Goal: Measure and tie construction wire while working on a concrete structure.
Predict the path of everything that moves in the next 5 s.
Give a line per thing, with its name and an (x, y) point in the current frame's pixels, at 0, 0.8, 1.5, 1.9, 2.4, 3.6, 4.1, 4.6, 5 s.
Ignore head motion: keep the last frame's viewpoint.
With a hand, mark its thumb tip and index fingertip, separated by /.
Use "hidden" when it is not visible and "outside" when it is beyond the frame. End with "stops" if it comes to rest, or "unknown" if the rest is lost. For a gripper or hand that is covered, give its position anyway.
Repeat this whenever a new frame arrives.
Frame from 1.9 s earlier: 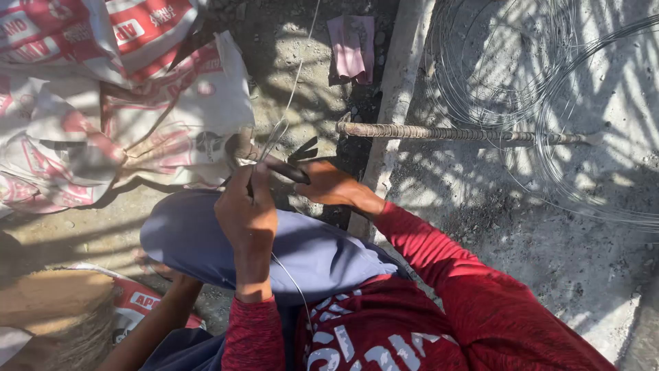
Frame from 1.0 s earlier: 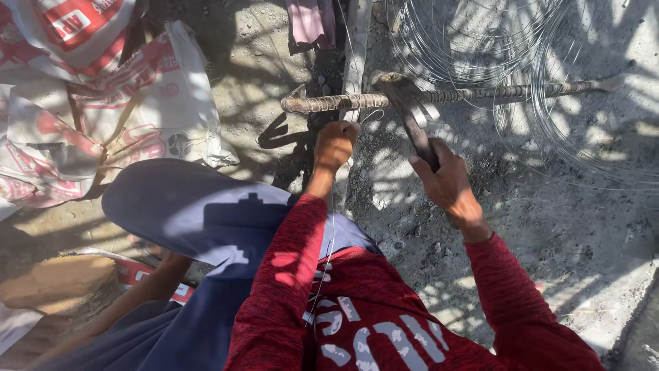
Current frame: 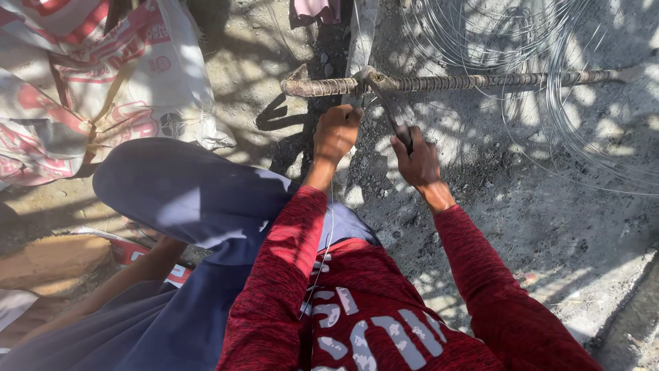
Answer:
claw hammer: (391, 109) (401, 119) (386, 117) (376, 140) (384, 136) (405, 174) (280, 161) (252, 190) (286, 215)
bunch of thin tie wire strands: (344, 126) (343, 129) (339, 128) (330, 149) (335, 143) (330, 151) (207, 111) (185, 169) (192, 177)
left hand: (358, 110)/(353, 126) (355, 110)/(353, 133) (350, 114)/(345, 132) (344, 133)/(340, 146) (348, 125)/(342, 147) (339, 142)/(339, 144) (206, 118)/(204, 123) (185, 179)/(187, 179) (195, 184)/(194, 186)
right hand: (397, 141)/(405, 141) (403, 154)/(411, 139) (396, 151)/(399, 155) (386, 165)/(389, 162) (392, 163)/(399, 165) (407, 194)/(407, 197) (308, 181)/(313, 173) (265, 215)/(250, 206) (237, 163)/(231, 142)

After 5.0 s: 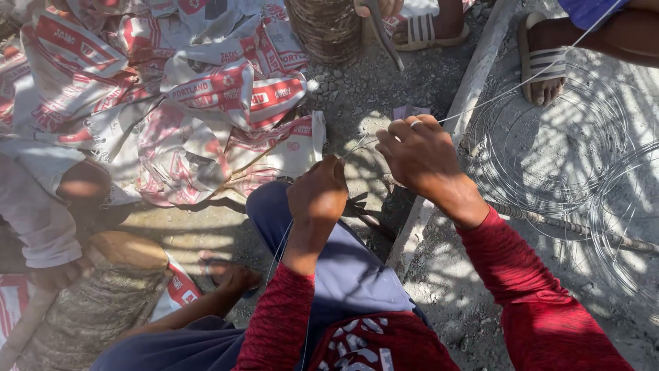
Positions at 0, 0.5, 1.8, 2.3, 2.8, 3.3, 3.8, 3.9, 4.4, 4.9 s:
bunch of thin tie wire strands: (345, 155) (344, 154) (348, 169) (244, 213) (251, 233) (274, 239) (290, 266) (282, 255) (208, 280) (206, 295)
left hand: (341, 162)/(335, 167) (340, 163)/(335, 170) (339, 186)/(338, 183) (239, 201)/(240, 202) (276, 199)/(278, 194) (267, 249)/(286, 252) (300, 255)/(312, 262) (285, 270)/(294, 272) (133, 365)/(129, 355) (132, 358)/(126, 351)
right hand: (378, 149)/(380, 137) (369, 149)/(373, 145) (364, 161)/(365, 161) (388, 140)/(386, 135) (279, 196)/(256, 187) (322, 191)/(308, 192) (314, 236)/(298, 227) (321, 201)/(317, 194) (359, 177)/(361, 176) (392, 169)/(393, 175)

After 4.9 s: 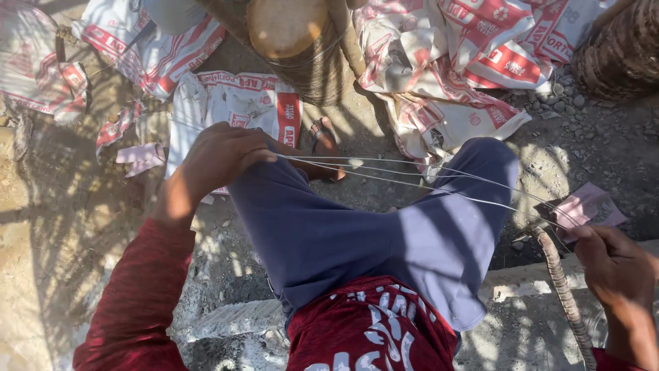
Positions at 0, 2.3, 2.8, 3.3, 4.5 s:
bunch of thin tie wire strands: (340, 165) (319, 184) (312, 184) (341, 193) (401, 202)
left hand: (273, 157)/(269, 147) (275, 182)/(279, 176) (246, 181)/(260, 170) (296, 194)/(295, 183) (366, 179)/(367, 173)

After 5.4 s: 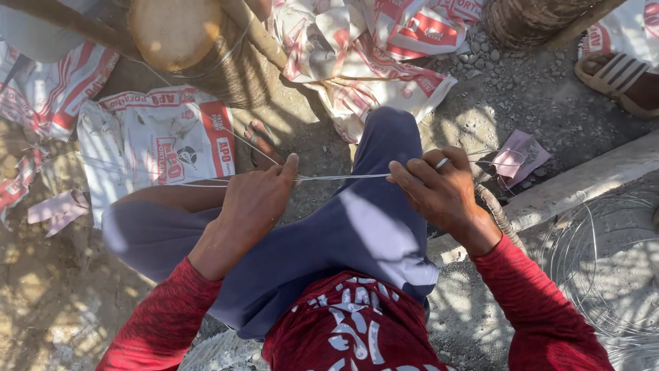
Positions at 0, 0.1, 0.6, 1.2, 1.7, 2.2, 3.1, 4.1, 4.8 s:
bunch of thin tie wire strands: (329, 177) (330, 180) (340, 182) (370, 185) (380, 175) (376, 137) (222, 200) (281, 175) (259, 195)
left hand: (285, 185)/(296, 157) (290, 194)/(302, 162) (335, 190)/(329, 182) (368, 195)/(371, 176) (373, 185)/(372, 170) (374, 144)/(363, 147) (217, 235)/(207, 237) (276, 187)/(264, 193) (238, 206)/(236, 202)
right hand: (391, 177)/(389, 165) (386, 179)/(385, 166) (389, 180)/(383, 165) (408, 188)/(401, 168) (417, 185)/(415, 183) (440, 138)/(436, 124) (280, 168)/(257, 160) (341, 162)/(343, 157) (367, 172)/(380, 174)

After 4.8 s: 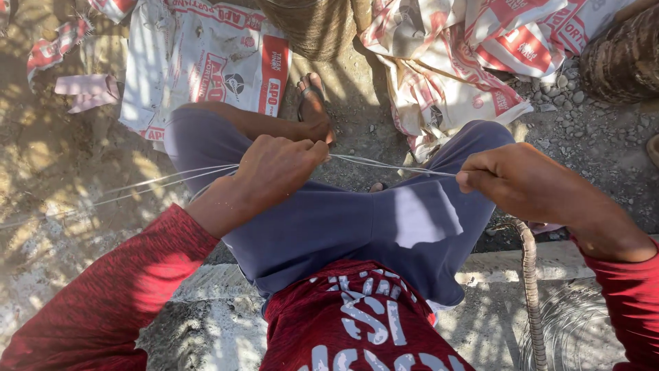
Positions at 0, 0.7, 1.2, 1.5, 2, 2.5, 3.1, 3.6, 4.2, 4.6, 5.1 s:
bunch of thin tie wire strands: (340, 157) (344, 153) (325, 142) (342, 175) (339, 170) (291, 161) (327, 176) (293, 155) (277, 159) (303, 202) (304, 197)
left hand: (316, 160)/(313, 155) (307, 165)/(276, 172) (312, 148)/(301, 146) (316, 176)/(306, 172) (328, 184)/(307, 183) (272, 177)/(266, 176) (312, 189)/(308, 187) (260, 173)/(254, 171) (245, 175)/(242, 176) (277, 205)/(278, 192) (284, 209)/(279, 177)
right hand: (463, 174)/(469, 181) (490, 183)/(467, 172) (490, 163)/(487, 158) (470, 172)/(466, 176) (439, 154)/(445, 149) (409, 168)/(407, 158) (415, 166)/(406, 155) (440, 158)/(429, 154) (420, 172)/(426, 162) (453, 223)/(428, 206) (442, 183)/(433, 184)

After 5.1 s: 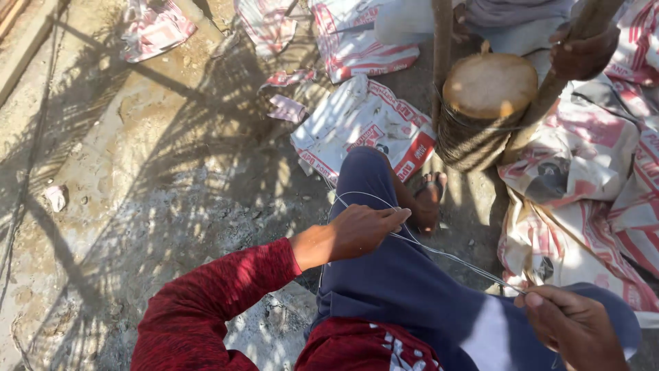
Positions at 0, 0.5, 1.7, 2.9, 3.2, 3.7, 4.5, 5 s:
bunch of thin tie wire strands: (407, 239) (394, 204) (385, 206) (376, 192) (422, 221) (405, 225) (402, 218) (396, 234)
left hand: (392, 235)/(404, 211) (367, 199)/(382, 167) (359, 190)/(366, 170) (346, 189)/(330, 187) (403, 224)/(389, 220) (389, 216)/(387, 210) (385, 206)/(392, 196) (385, 223)/(386, 212)
right hand: (535, 302)/(524, 299) (546, 260)/(548, 259) (534, 259)/(529, 251) (517, 278)/(519, 262) (476, 267)/(473, 244) (449, 272)/(437, 269) (445, 265)/(445, 245) (431, 267)/(427, 261)

